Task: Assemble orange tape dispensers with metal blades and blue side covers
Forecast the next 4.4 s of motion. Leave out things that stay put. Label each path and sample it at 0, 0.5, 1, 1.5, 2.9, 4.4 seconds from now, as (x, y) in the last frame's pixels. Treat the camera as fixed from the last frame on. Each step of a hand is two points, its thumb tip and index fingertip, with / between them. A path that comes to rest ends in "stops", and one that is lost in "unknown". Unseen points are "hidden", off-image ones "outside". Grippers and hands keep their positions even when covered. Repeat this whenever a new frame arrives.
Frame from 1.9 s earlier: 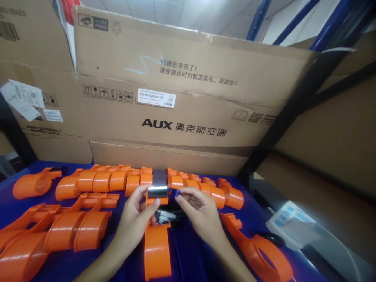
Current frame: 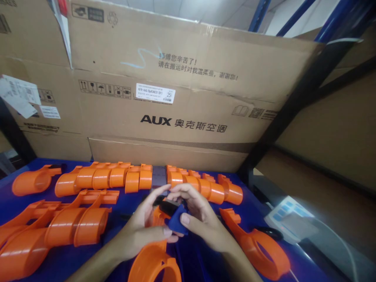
orange tape dispenser body: (155, 251) (153, 248) (142, 234) (146, 242) (157, 224) (155, 204)
small blue side cover: (178, 220) (167, 213) (134, 186) (142, 192) (138, 189) hidden
large blue dispenser cover: hidden hidden (187, 238) (185, 232) (179, 194) (174, 210)
left hand: (175, 224)/(171, 185) (168, 214)/(169, 187) (134, 184)/(154, 181) (142, 193)/(155, 182) (140, 191)/(148, 178) (158, 220)/(149, 184)
right hand: (180, 214)/(173, 190) (171, 208)/(172, 200) (190, 230)/(183, 224) (194, 211)/(192, 211) (180, 193)/(178, 181) (171, 220)/(176, 187)

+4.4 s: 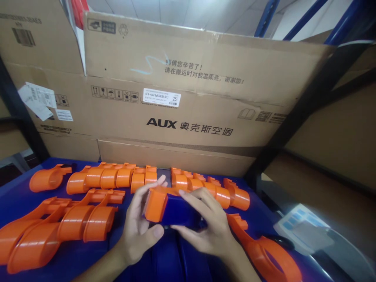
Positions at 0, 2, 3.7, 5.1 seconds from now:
orange tape dispenser body: (162, 204) (165, 181) (7, 225) (7, 225)
orange tape dispenser body: (102, 217) (102, 217) (102, 217) (124, 233)
large blue dispenser cover: (180, 211) (180, 185) hidden hidden
left hand: (164, 221)/(155, 185) (158, 200)/(156, 179) unknown

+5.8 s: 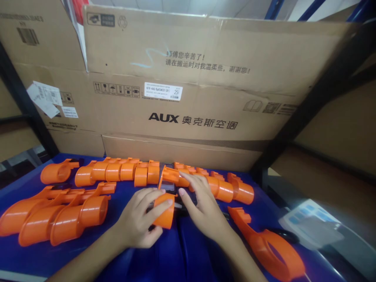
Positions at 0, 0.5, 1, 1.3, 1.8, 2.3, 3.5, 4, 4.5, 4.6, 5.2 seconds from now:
orange tape dispenser body: (166, 202) (158, 181) (162, 187) (159, 182) (149, 174) (154, 178) (159, 196) (154, 200) (149, 205) (150, 209) (155, 212)
left hand: (155, 216)/(170, 201) (153, 195)/(164, 178) (156, 200)/(166, 184) (154, 196)/(165, 179) (148, 188)/(154, 169) (151, 193)/(158, 173) (161, 173)/(170, 171) unknown
right hand: (182, 189)/(180, 172) (184, 187)/(180, 177) (163, 231)/(158, 228) unknown

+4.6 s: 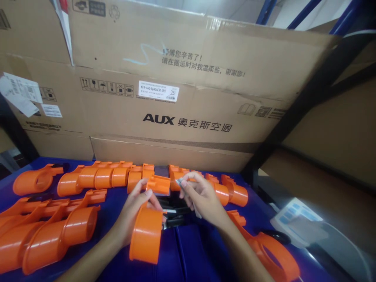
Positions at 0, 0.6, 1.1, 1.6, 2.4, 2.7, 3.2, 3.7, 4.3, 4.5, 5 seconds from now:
orange tape dispenser body: (147, 226) (152, 228) (152, 228) (156, 234) (153, 231) (148, 226) (147, 226) (148, 226) (157, 240) (160, 244) (162, 244)
metal blade: (180, 183) (182, 182) (180, 183) (176, 185) (164, 181) (160, 177) (159, 178) (160, 178) (165, 187) (162, 186) (165, 187)
black plastic blade guard: hidden hidden hidden hidden hidden hidden (194, 207) (194, 208) (183, 182) (175, 189) (169, 192)
left hand: (153, 188)/(151, 184) (156, 190)/(154, 182) (155, 188)/(153, 181) (160, 195)/(158, 183) (156, 191)/(157, 187) (153, 185)/(154, 184) (153, 185)/(153, 187) (154, 186)/(152, 186) (160, 196)/(160, 189) (163, 202)/(163, 191) (164, 203)/(163, 191)
right hand: (183, 179)/(183, 182) (183, 182)/(183, 177) (183, 183)/(181, 180) (178, 187)/(175, 183) (176, 192)/(170, 188) (180, 194)/(175, 196) (193, 210)/(193, 208) (191, 208)/(191, 207) (193, 186)/(192, 178) (187, 193)/(184, 186) (181, 197)/(178, 192)

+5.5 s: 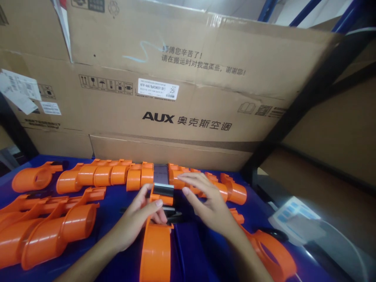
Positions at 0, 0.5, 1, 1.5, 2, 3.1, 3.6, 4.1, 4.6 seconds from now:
orange tape dispenser body: (156, 242) (153, 242) (152, 239) (153, 239) (155, 237) (157, 238) (150, 240) (155, 242) (148, 243)
small blue side cover: hidden hidden (194, 195) (182, 190) (175, 197) (170, 198) (172, 203) (172, 207) (159, 196)
left hand: (160, 197)/(160, 188) (160, 199)/(157, 186) (160, 197)/(153, 183) (161, 196)/(157, 185) (160, 195)/(154, 184) (162, 197)/(156, 184) (164, 199)/(162, 185) (171, 218)/(174, 190) (162, 197)/(167, 188)
right hand: (185, 189)/(178, 180) (191, 212)/(189, 212) (191, 194)/(190, 198) (188, 186)/(190, 183) (179, 198)/(181, 200) (172, 204)/(174, 211) (180, 199)/(176, 184) (175, 201)/(175, 189) (177, 194)/(173, 188)

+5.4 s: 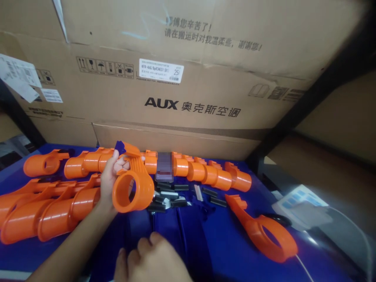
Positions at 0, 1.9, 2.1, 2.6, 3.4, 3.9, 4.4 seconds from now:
orange tape dispenser body: (134, 182) (143, 192) (154, 197) (162, 206) (177, 194) (177, 195) (175, 197)
small blue side cover: (120, 147) (121, 157) (133, 163) (146, 169) (154, 181) (156, 181) (153, 189)
large blue dispenser cover: (140, 231) (171, 162) (167, 165) (174, 176) (183, 177) (180, 180) (179, 182)
left hand: (118, 149)/(131, 152) (124, 160)/(133, 162) (136, 164)/(148, 164) (149, 172)/(159, 168) (155, 182)/(147, 163) (160, 183)/(153, 163) (150, 191)/(143, 164)
right hand: (125, 261)/(127, 257) (191, 164)/(194, 179) (184, 164)/(183, 174) (174, 184)/(169, 163) (184, 184)/(179, 168) (183, 185)/(178, 169) (181, 190)/(180, 167)

